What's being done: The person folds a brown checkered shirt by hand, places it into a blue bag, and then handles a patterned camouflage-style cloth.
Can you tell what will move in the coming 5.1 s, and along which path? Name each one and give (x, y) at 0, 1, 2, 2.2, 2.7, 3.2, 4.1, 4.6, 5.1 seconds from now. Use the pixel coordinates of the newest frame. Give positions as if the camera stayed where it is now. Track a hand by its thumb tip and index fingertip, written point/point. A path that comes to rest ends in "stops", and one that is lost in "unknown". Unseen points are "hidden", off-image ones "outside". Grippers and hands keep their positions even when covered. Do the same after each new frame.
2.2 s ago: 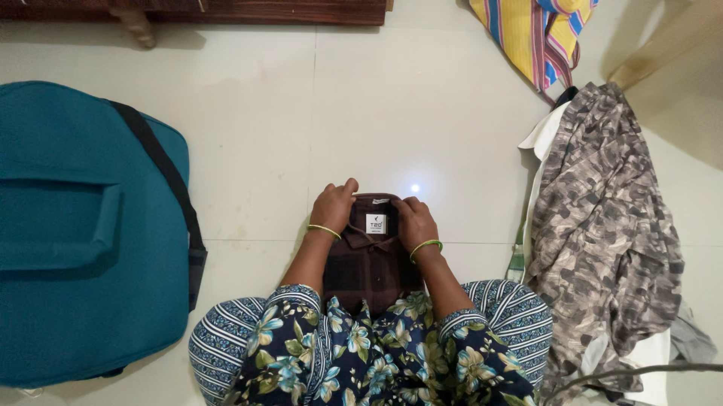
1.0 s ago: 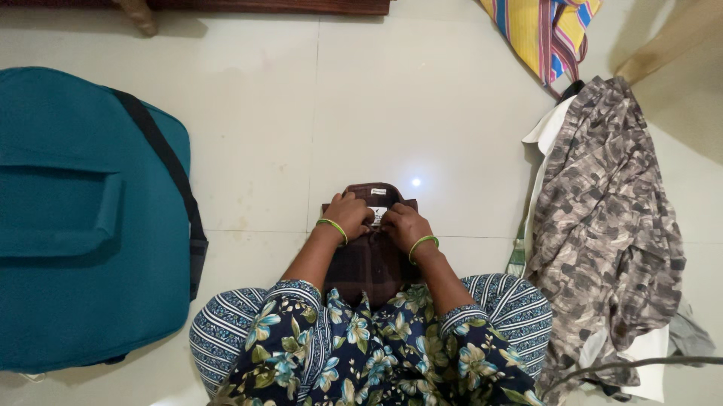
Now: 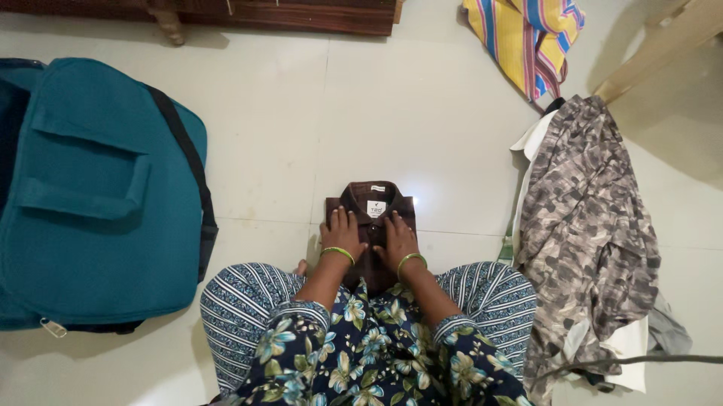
brown checkered shirt: (371, 239) (367, 238) (369, 235) (368, 234) (369, 233) (368, 233) (371, 220) (371, 226) (367, 215)
left hand: (365, 243)/(351, 210) (396, 210)/(397, 198) (367, 243)/(349, 216) (377, 265)/(348, 219) (368, 254)/(341, 213) (370, 271)/(347, 237) (344, 225)/(318, 212) (342, 219)/(316, 216) (341, 210)/(327, 210)
right hand: (375, 246)/(388, 216) (391, 235)/(392, 212) (375, 243)/(395, 210) (373, 243)/(394, 210) (378, 236)/(400, 208) (370, 265)/(393, 229) (406, 221)/(425, 214) (400, 222)/(418, 222) (387, 229)/(398, 207)

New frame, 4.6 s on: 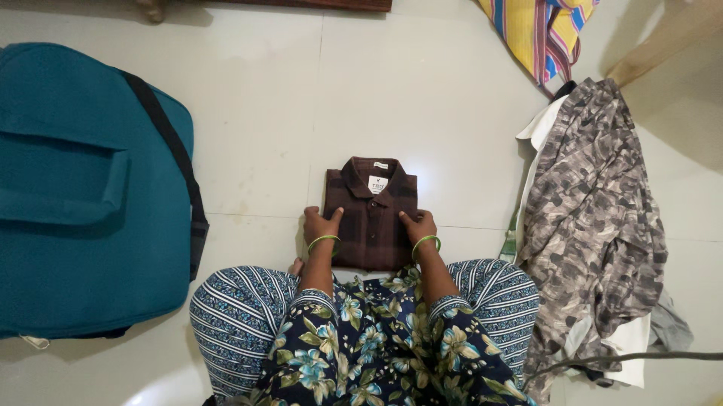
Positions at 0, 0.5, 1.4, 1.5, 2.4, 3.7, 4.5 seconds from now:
brown checkered shirt: (371, 218) (367, 207) (323, 207) (318, 205) (242, 204) outside (76, 200)
teal blue duffel bag: (90, 192) (90, 192) (90, 192) (90, 192) (99, 194) (132, 227) (157, 195)
left hand: (341, 211)/(313, 207) (339, 202)/(325, 202) (257, 180)/(261, 167) (243, 181)/(251, 167) (48, 248)/outside outside (60, 229)/(60, 214)
right hand: (402, 212)/(420, 211) (388, 222)/(399, 198) (371, 226)/(358, 199) (365, 229)/(353, 193) (286, 225)/(277, 175) outside (58, 193)/(86, 149)

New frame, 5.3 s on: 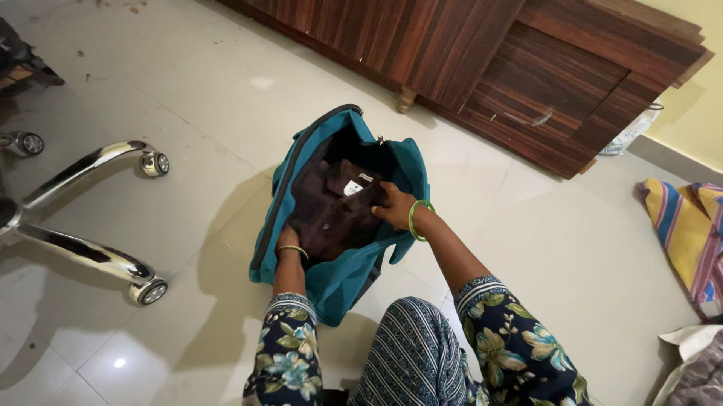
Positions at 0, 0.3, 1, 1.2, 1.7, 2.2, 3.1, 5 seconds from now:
teal blue duffel bag: (337, 217) (334, 215) (338, 206) (338, 201) (342, 194) (344, 195) (341, 198) (427, 228)
grey-brown camouflage patterned shirt: (697, 381) (697, 381) (697, 381) (697, 381) (697, 381) (697, 381) (697, 381) outside
left hand: (301, 210)/(290, 217) (300, 214)/(289, 217) (361, 221)/(343, 175) (355, 223)/(335, 175) (356, 220)/(328, 172) (377, 228)/(386, 200) (338, 259)/(332, 207) unknown
right hand: (374, 211)/(386, 182) (374, 214)/(382, 186) (386, 240)/(399, 246) (390, 246)/(399, 245) (392, 247)/(398, 243) (393, 251)/(400, 248) (389, 256)/(392, 237) outside

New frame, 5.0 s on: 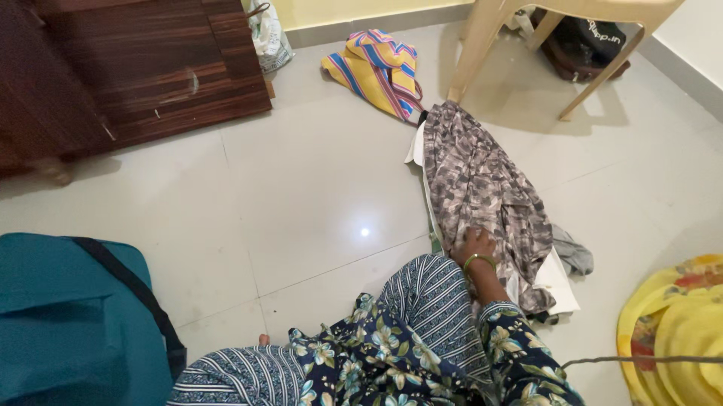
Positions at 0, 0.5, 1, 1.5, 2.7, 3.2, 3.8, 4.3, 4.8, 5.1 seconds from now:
grey-brown camouflage patterned shirt: (486, 201) (485, 199) (490, 202) (478, 193) (447, 212) (331, 257) (324, 251) (314, 252) (276, 277) (278, 278)
right hand: (449, 251)/(467, 232) (468, 259)/(475, 238) (490, 214)/(493, 212) (486, 164)/(487, 163) (389, 199)/(374, 182) (256, 339)/(245, 341) (390, 249)/(394, 222) (374, 254)/(378, 242) (303, 321)/(307, 315) (327, 286)/(325, 283)

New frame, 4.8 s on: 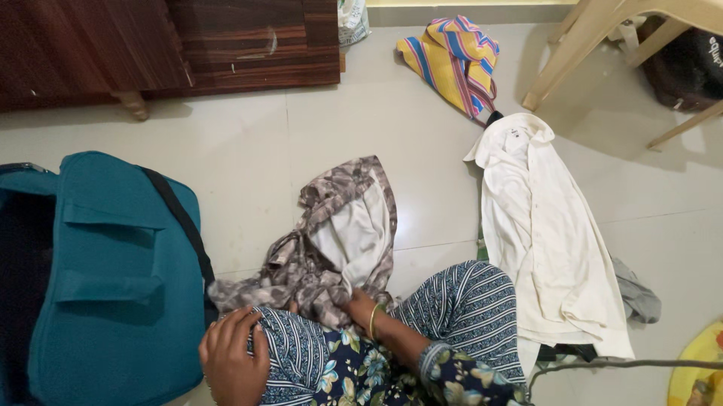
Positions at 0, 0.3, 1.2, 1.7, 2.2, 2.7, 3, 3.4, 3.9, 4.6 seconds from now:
grey-brown camouflage patterned shirt: (333, 248) (334, 250) (343, 246) (344, 262) (345, 258) (344, 262) (344, 260) (357, 247) (357, 228) (341, 243)
left hand: (257, 326)/(255, 316) (260, 316)/(257, 301) (347, 262)/(335, 260) (323, 238)/(311, 228) (318, 247)/(301, 224) (323, 255)/(313, 237) (311, 254)/(305, 230) (292, 233)/(286, 203) (322, 180)/(297, 147) (334, 286)/(332, 275)
right hand: (339, 299)/(343, 294) (368, 271)/(366, 268) (413, 238)/(413, 233) (395, 306)/(385, 297) (421, 231)/(420, 226) (404, 241)/(397, 223) (408, 221)/(405, 211) (437, 203)/(443, 195) (430, 188)/(438, 168) (385, 276)/(380, 259)

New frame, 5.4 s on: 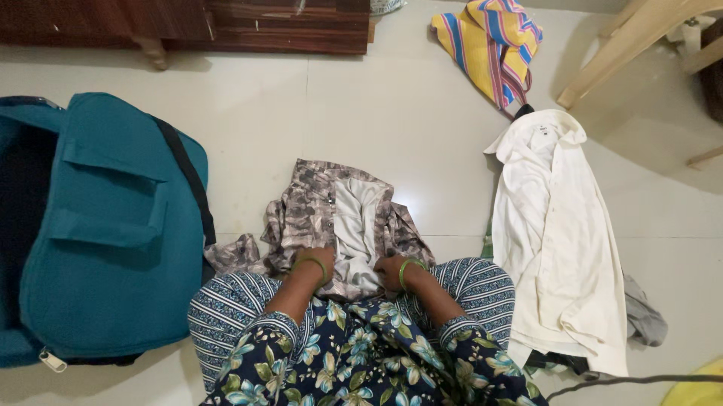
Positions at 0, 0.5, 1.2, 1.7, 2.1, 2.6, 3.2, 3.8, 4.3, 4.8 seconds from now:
left hand: (327, 267)/(327, 259) (321, 225)/(322, 224) (325, 229)/(328, 212) (320, 220)/(322, 216) (318, 220)/(320, 218) (318, 222)/(319, 219) (342, 242)/(340, 238) (355, 256)/(354, 252) stops
right hand: (384, 286)/(374, 269) (386, 237)/(386, 231) (381, 217)/(382, 200) (386, 213)/(391, 208) (385, 219)/(385, 202) (386, 217)/(392, 212) (374, 241)/(379, 238) (364, 259)/(367, 255) (364, 256)/(370, 250) (365, 256)/(369, 249)

